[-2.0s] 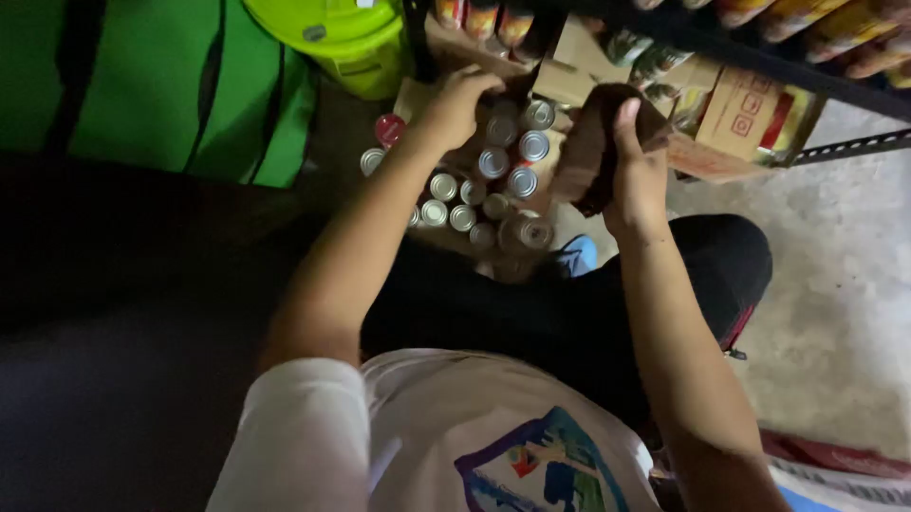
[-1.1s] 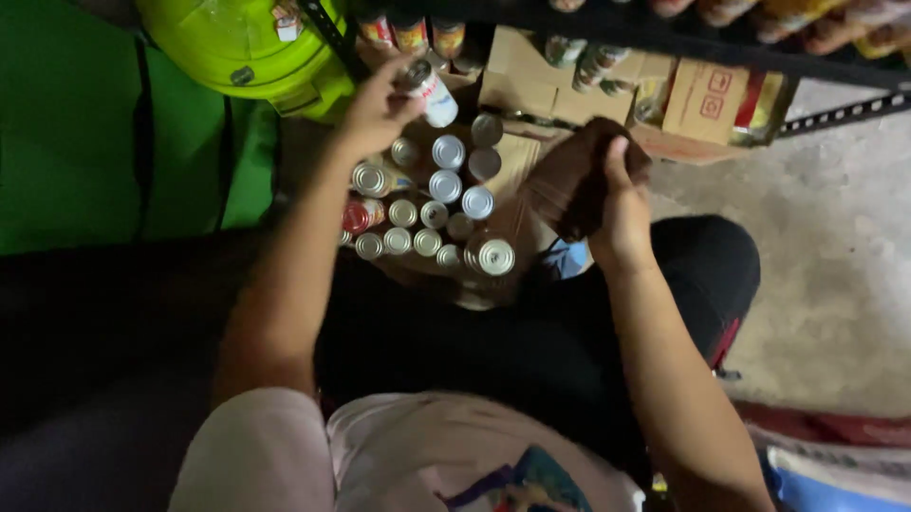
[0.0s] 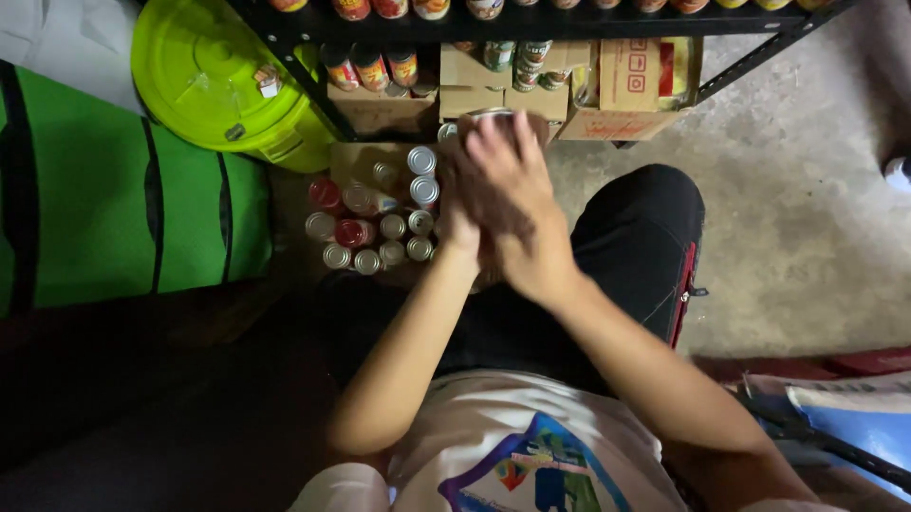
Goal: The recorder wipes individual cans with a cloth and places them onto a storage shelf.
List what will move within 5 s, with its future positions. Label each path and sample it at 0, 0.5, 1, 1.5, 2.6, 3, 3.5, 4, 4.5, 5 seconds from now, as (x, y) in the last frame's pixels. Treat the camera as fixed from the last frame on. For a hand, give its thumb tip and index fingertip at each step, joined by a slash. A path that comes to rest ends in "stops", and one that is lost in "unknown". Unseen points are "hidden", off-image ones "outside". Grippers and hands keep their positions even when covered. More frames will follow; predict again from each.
brown cloth: (487, 174) (516, 125) (499, 134) (499, 140) (516, 182) (527, 180) (513, 223) (510, 190) (527, 189) (519, 233)
white Master can with blue fish picture: (487, 142) (484, 165) (476, 160) (474, 151) (451, 129) (451, 141) (450, 140) (464, 167) (469, 167) (479, 175)
left hand: (480, 151)/(502, 130) (443, 142)/(486, 129) (435, 125)/(487, 105) (438, 127)/(460, 113) (447, 121)/(470, 110) (442, 131)/(471, 116) (476, 156)/(445, 96) (480, 183)/(492, 136) (460, 188)/(490, 136) (471, 189)/(492, 145)
right hand: (499, 201)/(481, 140) (495, 163)/(496, 95) (481, 176)/(481, 103) (487, 171)/(503, 93) (496, 188)/(503, 154) (510, 190)/(506, 147) (485, 215)/(493, 197) (498, 198)/(495, 164) (506, 190)/(505, 157) (486, 231)/(497, 205)

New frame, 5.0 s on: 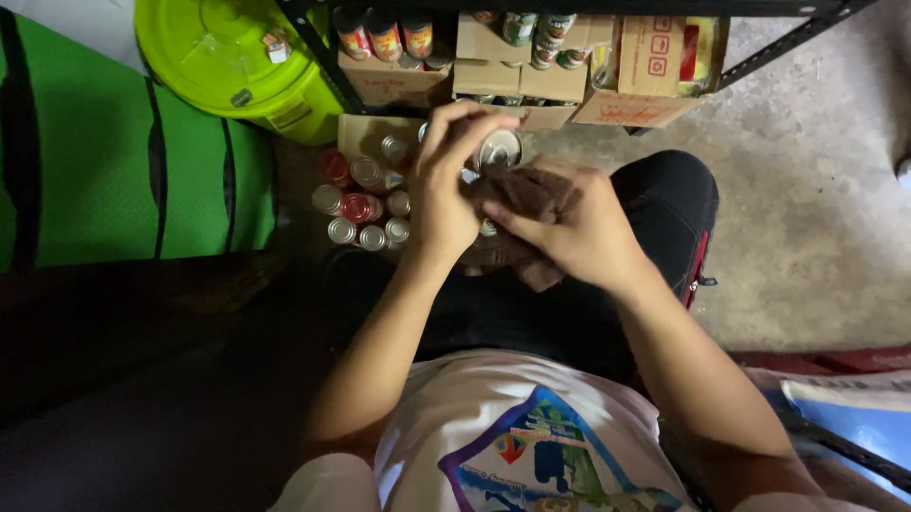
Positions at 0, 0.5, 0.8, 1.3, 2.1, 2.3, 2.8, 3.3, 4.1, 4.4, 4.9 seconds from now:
brown cloth: (532, 213) (585, 178) (568, 195) (794, 111) outside outside (578, 130) (535, 139) (465, 129) (475, 125) (508, 98)
white Master can with blue fish picture: (492, 152) (484, 149) (497, 165) (736, 57) hidden hidden hidden hidden hidden hidden hidden
white Master sardines can: hidden hidden (453, 117) (453, 117) (453, 117) (453, 117) (453, 117) (425, 111) hidden hidden (462, 142)
left hand: (484, 168)/(509, 121) (521, 166)/(489, 97) (472, 145)/(492, 109) (717, 80)/outside outside outside (434, 121)/(431, 110) (439, 133)/(425, 117) (437, 133)/(453, 109) (449, 128)/(468, 108) (452, 120)/(484, 102)
right hand: (499, 210)/(510, 184) (556, 164)/(574, 132) (532, 185)/(537, 161) (731, 133)/(755, 61) outside outside (574, 94)/(578, 99) (572, 98)/(551, 101) (441, 155)/(447, 99) (488, 172)/(465, 101) (487, 142)/(487, 80)

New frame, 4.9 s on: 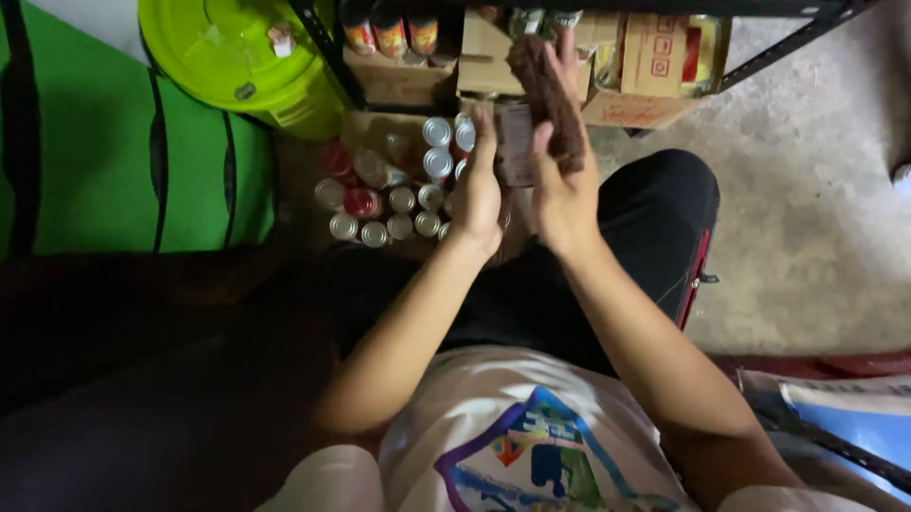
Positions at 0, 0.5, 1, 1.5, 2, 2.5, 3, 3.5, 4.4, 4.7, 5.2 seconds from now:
brown cloth: (548, 100) (526, 116) (512, 144) (512, 140) (562, 163) (587, 156) (579, 183) (591, 194) (749, 127) (715, 122) (672, 140)
white Master sardines can: (512, 145) (509, 155) (504, 112) (492, 112) (477, 111) (503, 96) (518, 98) (534, 104) (611, 110) (589, 101) (596, 117)
left hand: (479, 121)/(510, 103) (504, 129)/(503, 97) (477, 111)/(520, 96) (480, 121)/(499, 104) (435, 78)/(485, 66) (508, 82)/(523, 73) (530, 103)/(529, 70) (540, 112)/(556, 82) (603, 134)/(671, 62) (571, 134)/(640, 59) (577, 144)/(649, 68)
right hand: (523, 145)/(527, 80) (529, 160)/(549, 84) (499, 197)/(511, 123) (498, 203)/(512, 128) (589, 152)/(575, 120) (550, 163)/(565, 121) (551, 175)/(572, 142) (572, 185)/(585, 154) (702, 140)/(709, 95) (683, 141)/(714, 71) (647, 170)/(676, 144)

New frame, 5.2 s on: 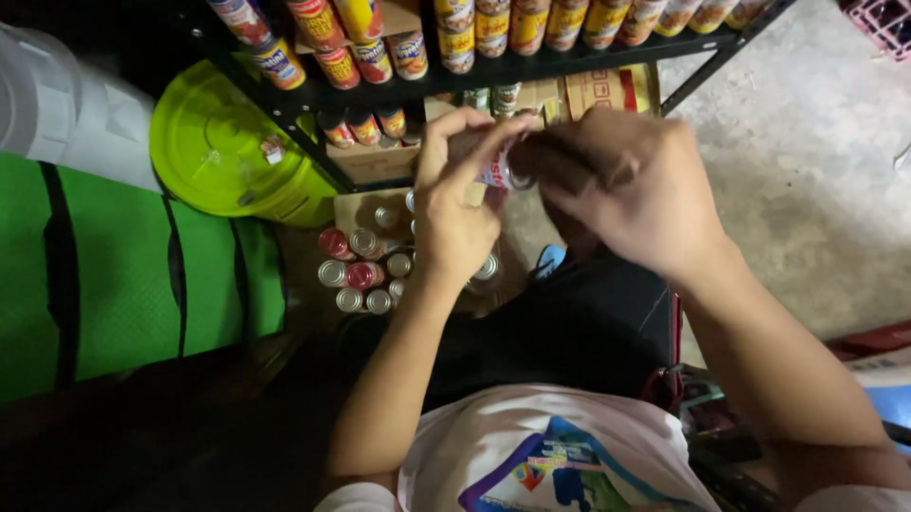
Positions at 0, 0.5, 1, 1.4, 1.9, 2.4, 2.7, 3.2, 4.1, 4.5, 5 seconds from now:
brown cloth: (562, 168) (753, 152) (869, 132) (817, 106) outside outside outside (567, 161) (523, 145) (502, 133) (498, 139)
white Master sardines can: (501, 162) (587, 99) (773, 5) (780, 21) outside outside hidden hidden hidden hidden hidden
white Master sardines can: hidden hidden hidden hidden hidden hidden hidden (435, 175) (419, 198) (470, 172) (480, 165)
left hand: (496, 186)/(520, 120) (610, 124)/(599, 53) outside outside outside outside (666, 58)/outside (395, 128)/(404, 145) (422, 189)/(418, 188) (464, 164)/(452, 153) (472, 141)/(502, 126)
right hand: (549, 196)/(567, 171) (708, 138)/(718, 106) (872, 95)/outside (750, 91)/outside outside outside outside (582, 124)/(557, 125) (525, 111)/(506, 118) (523, 107)/(502, 102) (505, 178)/(493, 115)

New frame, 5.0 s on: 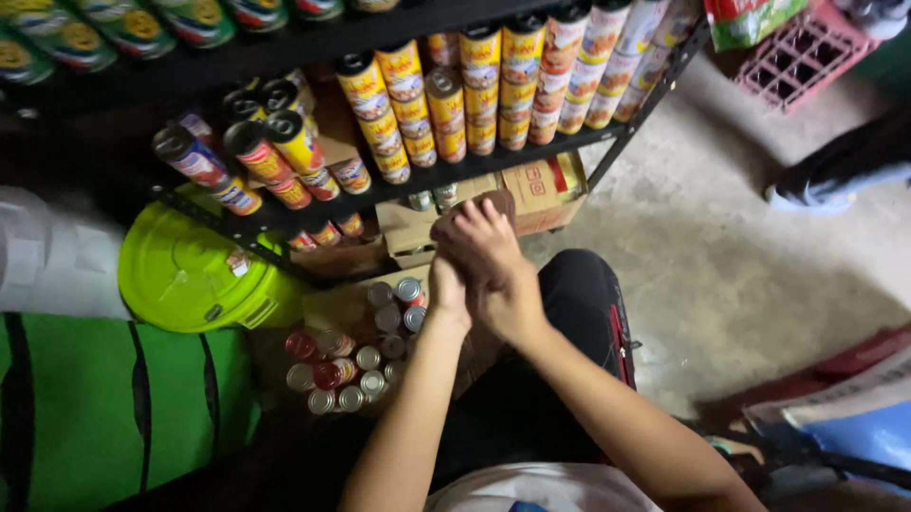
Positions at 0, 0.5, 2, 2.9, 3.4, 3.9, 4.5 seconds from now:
brown cloth: (470, 239) (485, 229) (457, 243) (466, 242) (496, 222) (492, 265) (497, 279)
white Master sardines can: (460, 252) (469, 246) (453, 199) (459, 261) (457, 251) (440, 206) (433, 214)
left hand: (450, 233)/(475, 214) (445, 230)/(471, 209) (443, 203)/(472, 191) (447, 231)/(469, 207) (410, 215)/(463, 194) (431, 208)/(463, 196) (422, 220)/(439, 185)
right hand: (481, 270)/(462, 222) (475, 247)/(462, 198) (466, 281)/(454, 242) (463, 264)/(446, 230) (505, 234)/(508, 194) (471, 270)/(476, 243) (473, 273)/(481, 244)

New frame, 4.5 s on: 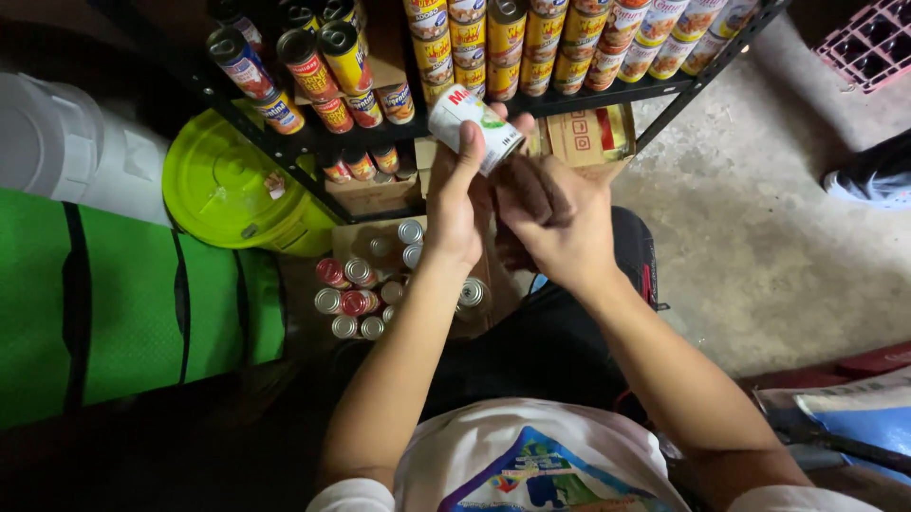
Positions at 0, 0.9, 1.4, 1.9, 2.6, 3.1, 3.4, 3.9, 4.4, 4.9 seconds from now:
brown cloth: (532, 202) (554, 171) (554, 202) (620, 160) (673, 148) outside outside outside outside outside
white Master sardines can: (475, 129) (499, 165) (510, 170) (515, 160) (571, 106) outside hidden hidden hidden hidden
left hand: (466, 130)/(485, 103) (507, 187)/(519, 120) (485, 189)/(525, 136) (531, 185)/(508, 117) (539, 109)/(554, 72) outside outside outside outside outside
right hand: (509, 193)/(520, 165) (531, 188)/(546, 161) (532, 195)/(552, 179) (617, 144)/(634, 96) (623, 158)/(646, 102) outside unknown

